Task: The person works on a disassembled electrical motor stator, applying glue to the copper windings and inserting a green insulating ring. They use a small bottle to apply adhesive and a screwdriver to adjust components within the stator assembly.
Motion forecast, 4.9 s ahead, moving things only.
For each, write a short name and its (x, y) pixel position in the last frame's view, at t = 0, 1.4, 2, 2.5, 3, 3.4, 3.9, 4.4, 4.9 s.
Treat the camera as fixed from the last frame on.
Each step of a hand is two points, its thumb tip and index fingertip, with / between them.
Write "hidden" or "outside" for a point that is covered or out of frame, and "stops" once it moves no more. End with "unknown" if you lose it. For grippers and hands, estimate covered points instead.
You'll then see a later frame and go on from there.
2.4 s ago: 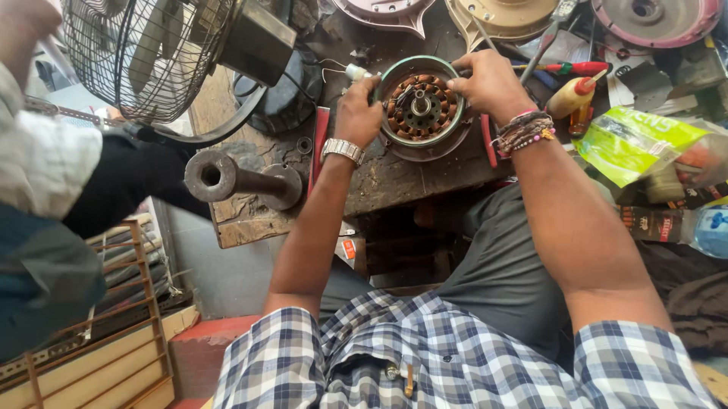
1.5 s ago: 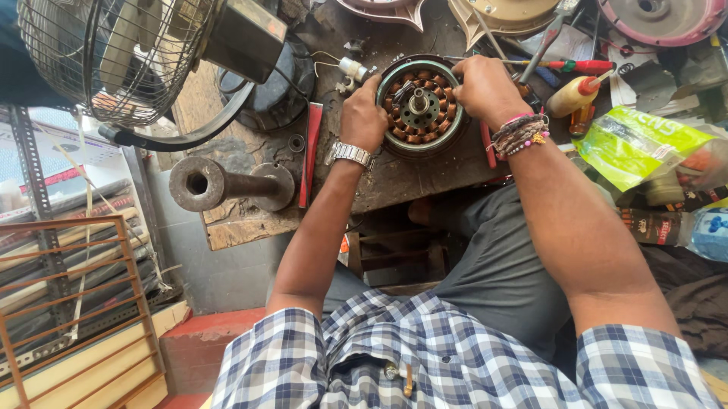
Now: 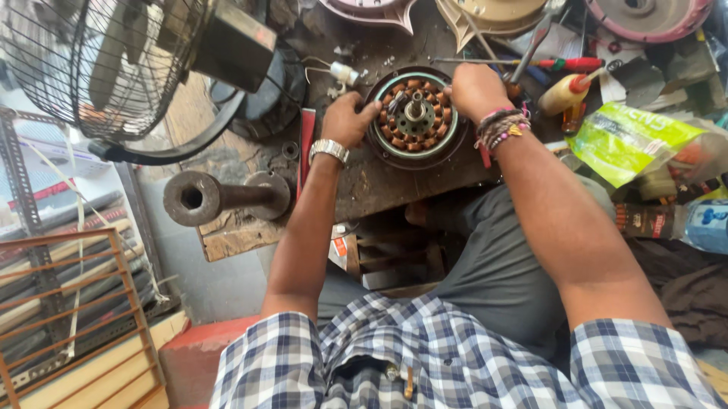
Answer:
small green screwdriver: hidden hidden (493, 114) (493, 114) (493, 114) (491, 113) (484, 113) (477, 116) hidden
left hand: (377, 103)/(363, 107) (380, 136)/(370, 114) (367, 127)/(371, 113) (367, 127)/(370, 114) (363, 128)/(366, 114) (364, 128)/(367, 114) (364, 127)/(367, 114) (365, 126)/(368, 112) (372, 129)/(372, 115)
right hand: (444, 90)/(465, 87) (448, 122)/(465, 94) (412, 117)/(416, 106) (409, 112)/(443, 113) (496, 88)/(512, 86) (491, 104)/(497, 92) (478, 83)/(485, 75) (466, 87)/(475, 77) (426, 124)/(412, 97)

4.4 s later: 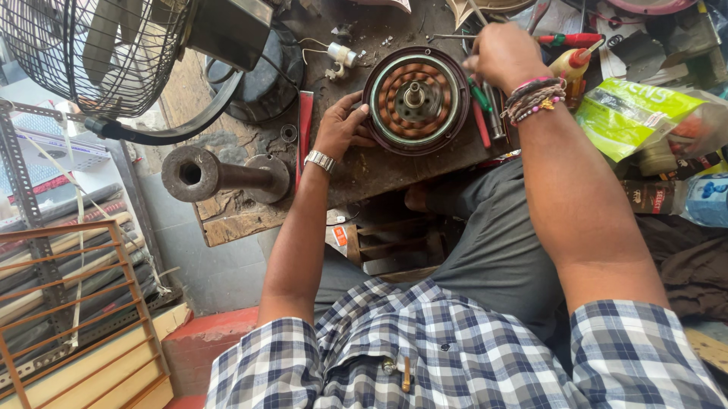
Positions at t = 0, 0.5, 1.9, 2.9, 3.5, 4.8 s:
left hand: (365, 107)/(367, 94) (372, 111)/(372, 96) (378, 117)/(367, 92) (378, 116)/(368, 96) (403, 198)/(395, 197) (419, 110)/(400, 100)
right hand: (468, 65)/(477, 55) (428, 102)/(414, 74) (456, 82)/(473, 84) (447, 80)/(475, 68) (470, 59)/(464, 52) (455, 50)/(451, 43)

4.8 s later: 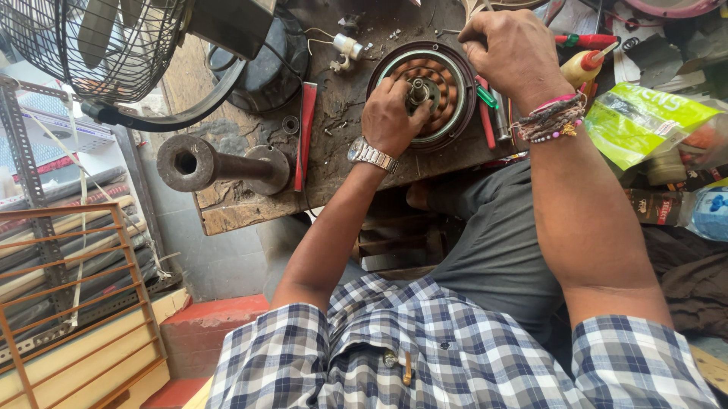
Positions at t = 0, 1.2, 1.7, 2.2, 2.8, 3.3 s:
right hand: (469, 42)/(465, 35) (464, 43)/(466, 37) (421, 80)/(423, 68) (419, 76)/(431, 74) (441, 45)/(457, 35) (446, 39)/(462, 33)

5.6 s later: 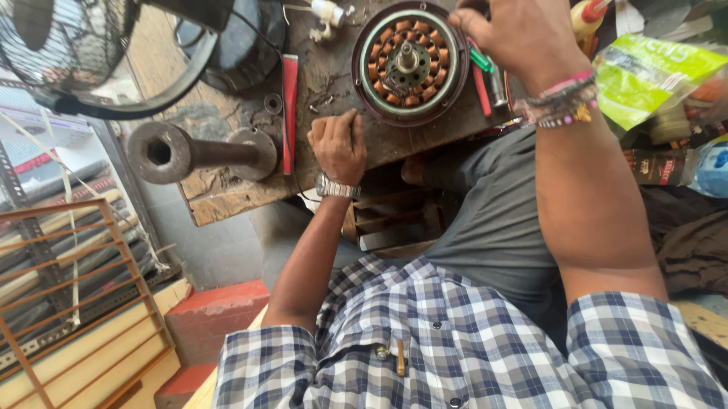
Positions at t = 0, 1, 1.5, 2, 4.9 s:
left hand: (358, 117)/(354, 110) (356, 124)/(343, 101) (353, 117)/(340, 93) (353, 120)/(340, 99) unknown
right hand: (456, 22)/(475, 15) (472, 58)/(480, 52) (509, 91)/(515, 82) (512, 143)/(517, 129) (548, 99)/(545, 99)

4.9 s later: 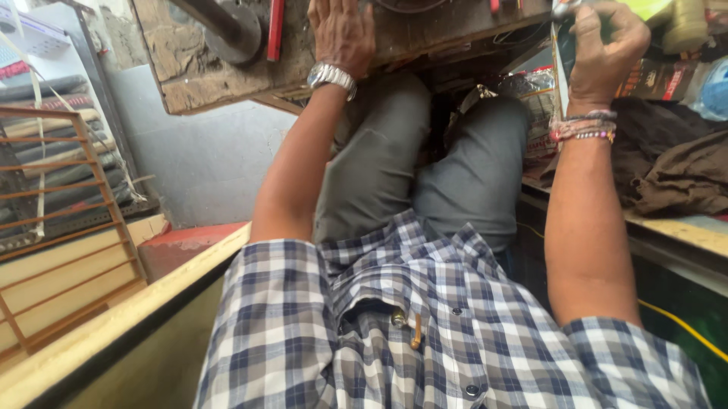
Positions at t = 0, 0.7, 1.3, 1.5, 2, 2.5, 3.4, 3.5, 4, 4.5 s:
right hand: (583, 14)/(578, 15) outside outside outside outside (451, 1)/outside outside outside outside outside

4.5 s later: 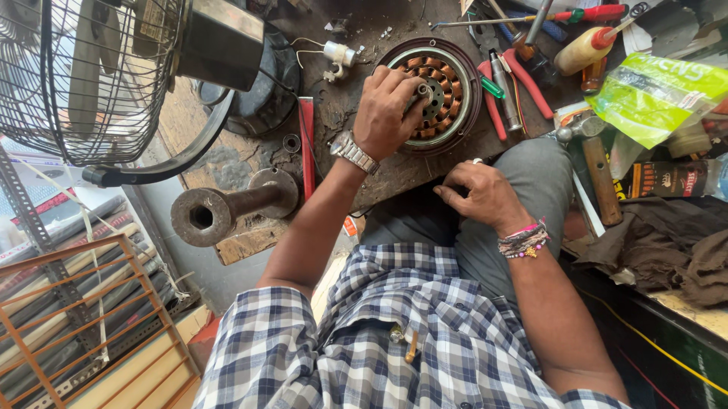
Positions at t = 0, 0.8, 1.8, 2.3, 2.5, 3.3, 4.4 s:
left hand: (424, 103)/(421, 80) (421, 101)/(434, 78) (432, 96)/(433, 81) (432, 99)/(433, 84) (432, 127)/(412, 81) (417, 202)/(394, 139) (407, 212)/(378, 158)
right hand: (438, 192)/(451, 188) (439, 192)/(453, 188) (440, 190)/(453, 187) (442, 191)/(455, 188) (466, 177)/(472, 173) (549, 124)/(562, 115) (585, 203)/(603, 194)

